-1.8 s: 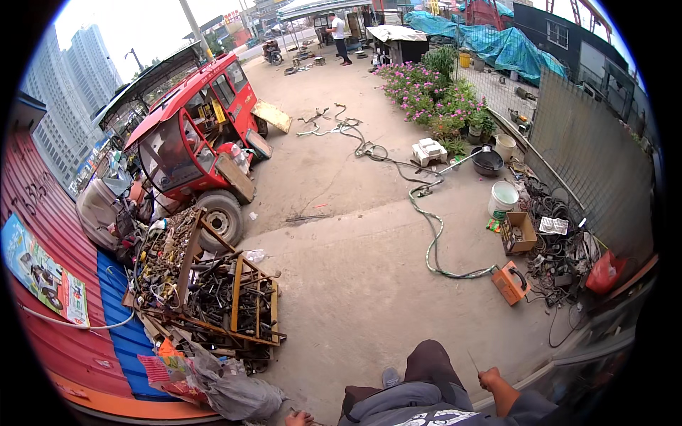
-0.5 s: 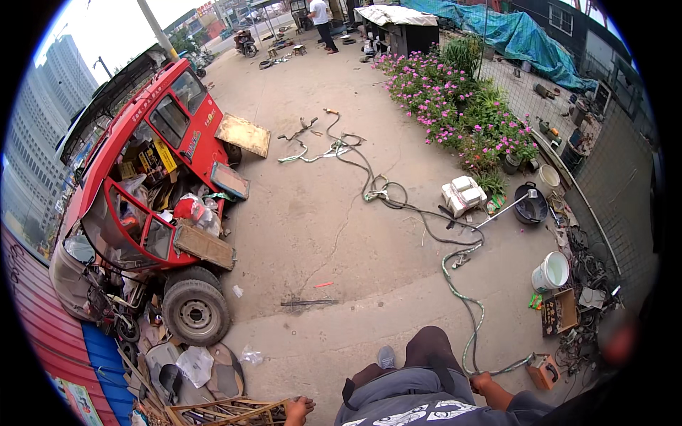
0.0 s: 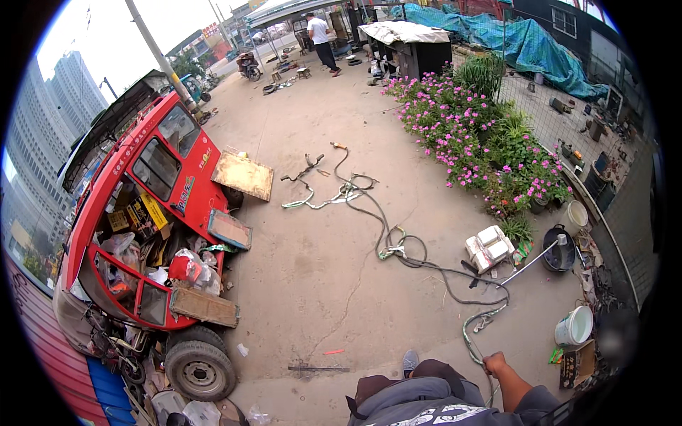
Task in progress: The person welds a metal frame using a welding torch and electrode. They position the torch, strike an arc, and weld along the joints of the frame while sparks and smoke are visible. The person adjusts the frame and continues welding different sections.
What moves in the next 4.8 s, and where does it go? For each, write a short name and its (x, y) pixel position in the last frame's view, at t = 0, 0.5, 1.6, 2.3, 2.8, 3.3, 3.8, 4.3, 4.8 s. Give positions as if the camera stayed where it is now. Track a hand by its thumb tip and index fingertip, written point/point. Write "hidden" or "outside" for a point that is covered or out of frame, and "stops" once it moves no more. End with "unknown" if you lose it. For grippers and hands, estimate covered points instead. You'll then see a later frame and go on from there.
thin welding electrode rod: (478, 353) (477, 286) hidden (346, 116) (331, 125) (319, 162) (322, 172) (322, 176) (319, 166)
left hand: (338, 421)/(342, 422) (335, 354)/(337, 357) (364, 202)/(366, 209) (336, 141)/(339, 146) (328, 128)/(334, 130) (322, 158)/(324, 158) (327, 169)/(330, 168) (326, 173)/(329, 174) (326, 162)/(329, 163)
right hand: (484, 362)/(487, 364) (479, 295)/(481, 296) (421, 131)/(423, 131) (360, 113)/(363, 114) (336, 116)/(339, 117) (342, 146)/(346, 144) (354, 150)/(358, 149) (353, 150)/(355, 148) (326, 153)/(325, 154)

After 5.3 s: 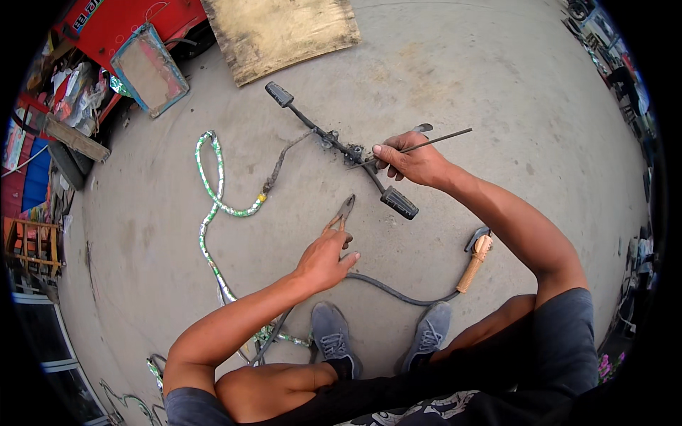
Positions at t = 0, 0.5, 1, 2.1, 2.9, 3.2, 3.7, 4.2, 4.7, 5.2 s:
thin welding electrode rod: (410, 148) (382, 147) (380, 151) (388, 146) (382, 154) stops
left hand: (358, 255)/(349, 244) (362, 279)/(355, 269) (359, 279)/(353, 269) (362, 281)/(355, 272) stops
right hand: (375, 152)/(387, 169) (364, 149)/(374, 153) stops

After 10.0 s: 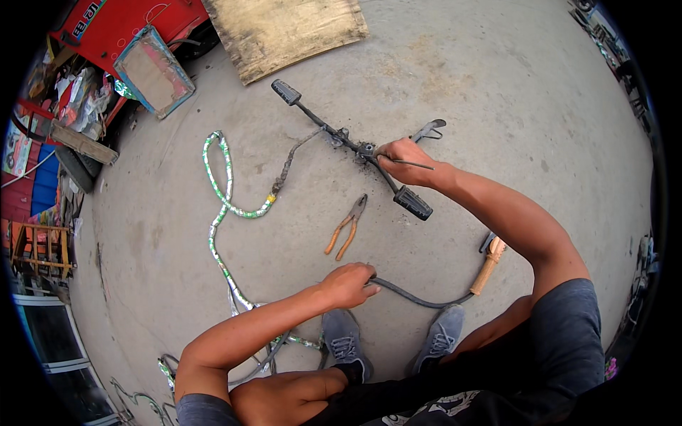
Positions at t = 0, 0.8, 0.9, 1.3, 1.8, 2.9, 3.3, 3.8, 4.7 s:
thin welding electrode rod: (399, 162) (402, 161) (401, 165) (403, 159) (406, 161) (409, 217) (407, 222) (449, 204) (474, 190)
orange-handled electrode holder with black cable: (494, 248) (494, 248) (494, 248) (494, 248) (494, 248) (494, 248) (495, 246) (485, 234) (454, 226)
left hand: (377, 288)/(370, 278) (377, 288)/(369, 277) (378, 288)/(371, 277) (378, 287)/(369, 277) (377, 273)/(371, 261) (395, 258)/(392, 263) (393, 261)/(391, 266) (429, 260)/(427, 262) (435, 252)/(432, 249)
right hand: (383, 159)/(389, 161) (386, 161)/(392, 164) (386, 163)/(393, 166) (387, 160)/(394, 164) (391, 162)/(397, 164) (490, 263)/(498, 270) (482, 259)/(490, 258) (486, 255)/(481, 243) (445, 263)/(450, 249)

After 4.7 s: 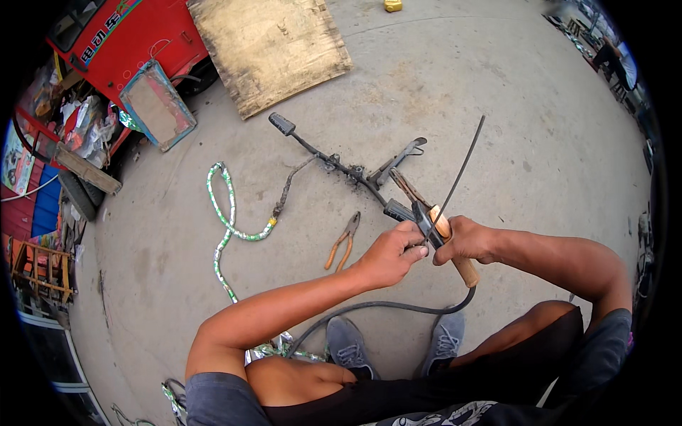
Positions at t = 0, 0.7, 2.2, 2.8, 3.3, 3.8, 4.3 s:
thin welding electrode rod: (452, 190) (369, 182) (300, 172) (307, 176) (304, 177) (303, 174) (317, 171)
left hand: (423, 250)/(421, 248) (379, 226)/(381, 233) (311, 169)/(316, 170) (318, 172)/(322, 174) (321, 172)/(324, 174) (322, 169)/(328, 172) (336, 182)/(346, 187)
right hand: (435, 260)/(439, 248) (438, 247)/(446, 233) (440, 253)/(447, 227) (438, 252)/(446, 227) (435, 257)/(447, 231) (421, 271)/(432, 240) (430, 253)/(435, 255)

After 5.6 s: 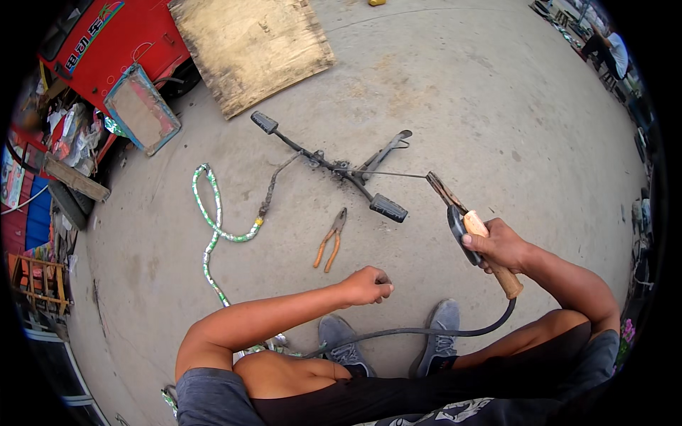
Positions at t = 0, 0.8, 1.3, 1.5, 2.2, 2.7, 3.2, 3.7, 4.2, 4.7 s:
thin welding electrode rod: (382, 173) (379, 173) (373, 172) (375, 175) (378, 149) (380, 156) (373, 157) (365, 175) stops
left hand: (392, 287)/(389, 290) (395, 289)/(391, 291) (396, 289)/(392, 291) (396, 288)/(392, 291) (397, 255)/(391, 262) (398, 202)/(395, 213) (388, 202)/(387, 212) (374, 207)/(372, 214) (375, 205)/(374, 212) (379, 202)/(375, 210)
right hand: (460, 240)/(476, 251) (458, 245)/(472, 253) (457, 253)/(471, 255) (456, 251)/(470, 256) (457, 246)/(470, 244) (459, 255)/(472, 255) (459, 258)/(472, 252) (460, 267)/(475, 256) stops

